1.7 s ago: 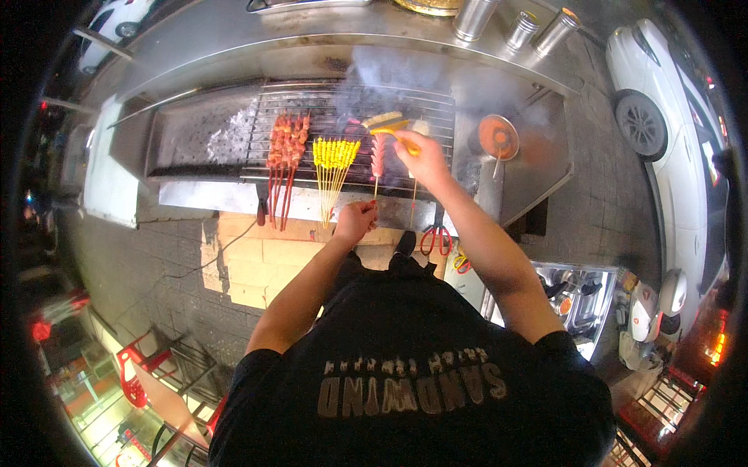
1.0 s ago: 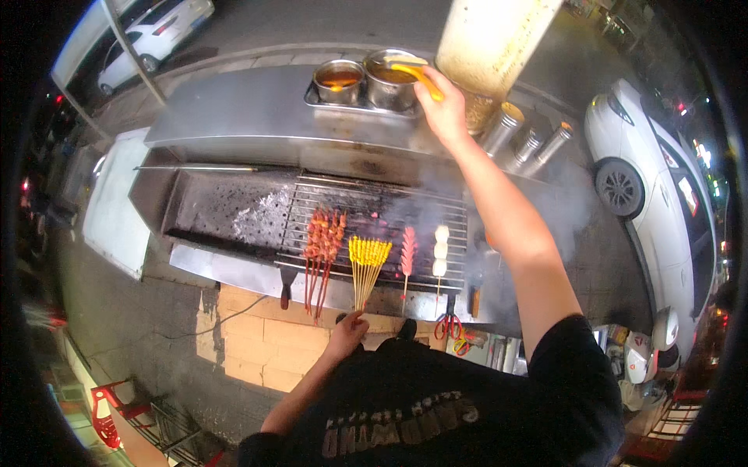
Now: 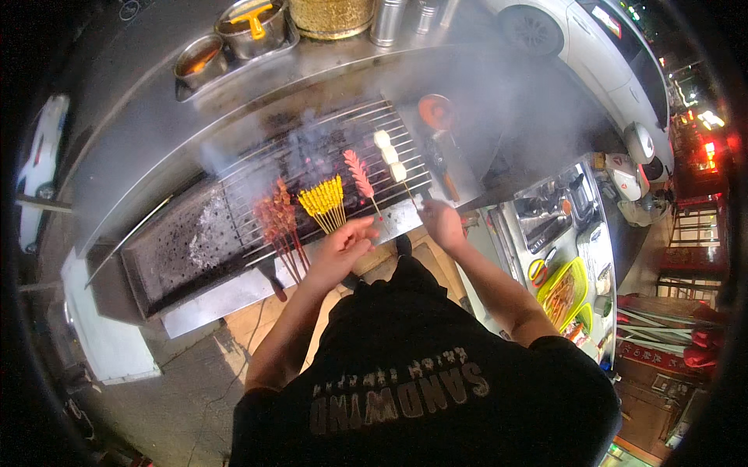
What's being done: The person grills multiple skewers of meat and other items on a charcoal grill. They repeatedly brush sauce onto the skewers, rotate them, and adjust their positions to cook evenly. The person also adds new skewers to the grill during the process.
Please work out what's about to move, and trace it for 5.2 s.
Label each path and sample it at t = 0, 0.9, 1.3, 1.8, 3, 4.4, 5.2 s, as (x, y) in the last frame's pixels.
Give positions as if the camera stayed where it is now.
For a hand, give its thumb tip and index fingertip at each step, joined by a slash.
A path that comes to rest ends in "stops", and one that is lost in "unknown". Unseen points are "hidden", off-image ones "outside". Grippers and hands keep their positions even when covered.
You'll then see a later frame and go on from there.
pink sausage skewer: (359, 174) (359, 174) (359, 174) (359, 174) (365, 167) (374, 166) (374, 166)
left hand: (367, 242)/(373, 221) (388, 262)/(384, 256) (392, 259)/(387, 253) (345, 267)/(333, 268) (362, 234)/(367, 232) (359, 241)/(368, 240) (306, 356)/(303, 354)
right hand: (419, 212)/(424, 203) (401, 205)/(406, 211) (406, 205)/(411, 210) (438, 224)/(430, 218) (385, 219)/(388, 227) (383, 233)/(382, 239) (423, 270)/(423, 273)

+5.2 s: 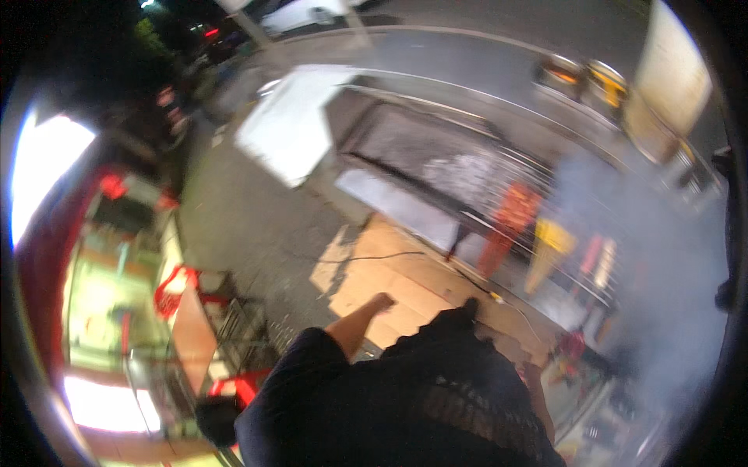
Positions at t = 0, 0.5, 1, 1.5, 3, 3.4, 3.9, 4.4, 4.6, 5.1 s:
bunch of meat skewers: (514, 212) (514, 212) (514, 212) (514, 212) (540, 204) (528, 217) (522, 214) (517, 209) stops
left hand: (394, 307)/(394, 304) (414, 299)/(412, 300) (373, 257)/(371, 260) (361, 261)/(361, 265) (365, 253)/(364, 255) (377, 242)/(379, 246) (462, 258)/(461, 265) (490, 254)/(492, 260) (488, 255)/(484, 259) (427, 265)/(425, 270)
right hand: (522, 361)/(518, 362) (508, 341)/(510, 339) (514, 268)/(540, 263) (503, 264)/(530, 259) (516, 261)/(522, 253) (504, 272)/(526, 268) (505, 267)/(503, 271) (501, 262)/(496, 270) (500, 262)/(496, 271) (516, 297)/(530, 297)

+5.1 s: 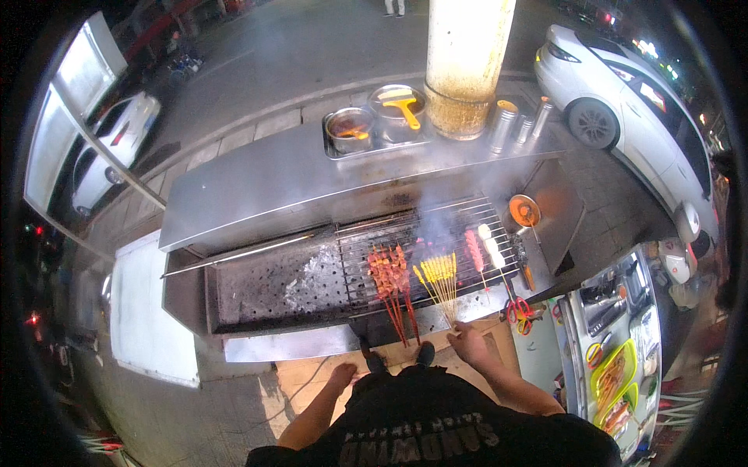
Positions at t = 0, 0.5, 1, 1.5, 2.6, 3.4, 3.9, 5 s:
left hand: (355, 369)/(357, 373) (311, 389)/(314, 393) (324, 391)/(327, 394) (362, 382)/(362, 380) (445, 317)/(448, 324) (444, 330)/(452, 335) (479, 325)/(476, 321) (413, 391)/(406, 372)
right hand: (447, 336)/(457, 323) (445, 312)/(465, 297) (453, 306)/(450, 307) (462, 320)/(453, 332) (474, 303)/(475, 312) (492, 333)/(487, 331) (462, 335)/(450, 322) (513, 287)/(504, 286)

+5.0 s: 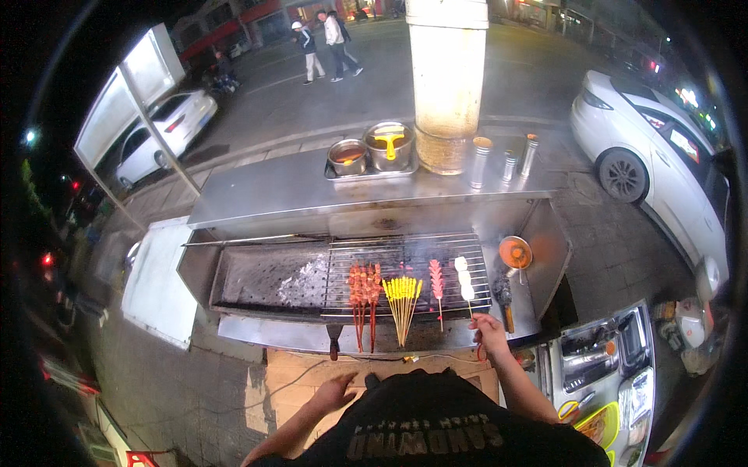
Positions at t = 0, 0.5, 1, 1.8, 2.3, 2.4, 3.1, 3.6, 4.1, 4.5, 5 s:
left hand: (357, 395)/(356, 376) (375, 408)/(378, 396) (365, 410)/(370, 403) (347, 413)/(356, 412) unknown
right hand: (478, 320)/(471, 319) (471, 322)/(475, 321) (467, 324)/(471, 330) (465, 323)/(467, 329) (500, 392)/(484, 374) (494, 388)/(481, 369) (473, 362)/(465, 346) (471, 361)/(464, 348) (471, 365)/(465, 355) (476, 379)/(471, 373) (486, 405)/(477, 390)

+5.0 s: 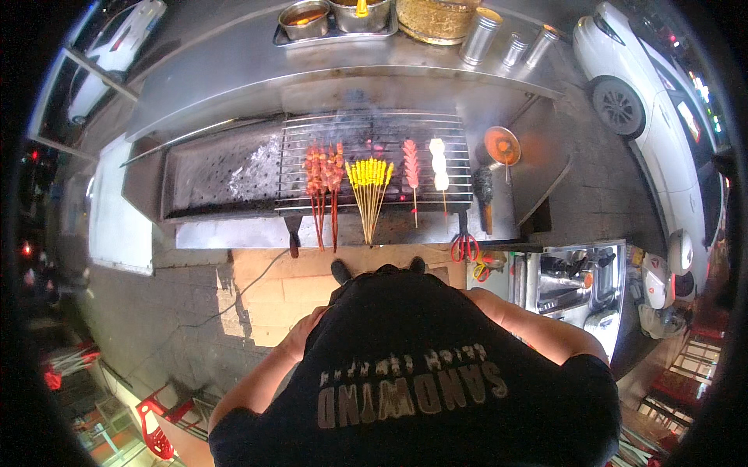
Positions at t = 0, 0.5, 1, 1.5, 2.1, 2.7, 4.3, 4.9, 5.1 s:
right hand: (461, 320)/(452, 301) (459, 322)/(451, 303) (457, 321)/(451, 304) (459, 322)/(450, 306) (458, 326)/(450, 303) (459, 324)/(451, 307) (438, 220)/(437, 221) (459, 252)/(457, 255) (463, 259)/(461, 259)

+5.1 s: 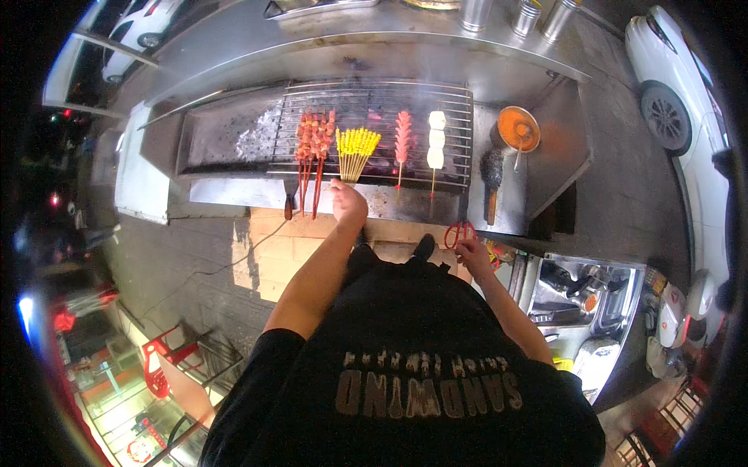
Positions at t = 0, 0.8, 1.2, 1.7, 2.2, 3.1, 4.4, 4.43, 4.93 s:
bunch of corn kernel skewers: (356, 147) (364, 151) stops
left hand: (348, 194)/(331, 181) (372, 197)/(381, 202) (381, 200)/(387, 206) (369, 201)/(374, 203) (361, 202)/(366, 204) (381, 206)/(385, 210) (361, 211)/(370, 215) (357, 213)/(367, 217) (362, 249)/(364, 252)
right hand: (457, 246)/(456, 246) (405, 197)/(407, 204) (396, 198)/(397, 204) (404, 204)/(402, 213) (444, 277)/(443, 277) (425, 275)/(424, 278) (401, 236)/(402, 227) (402, 235)/(402, 226) (430, 232)/(416, 231)

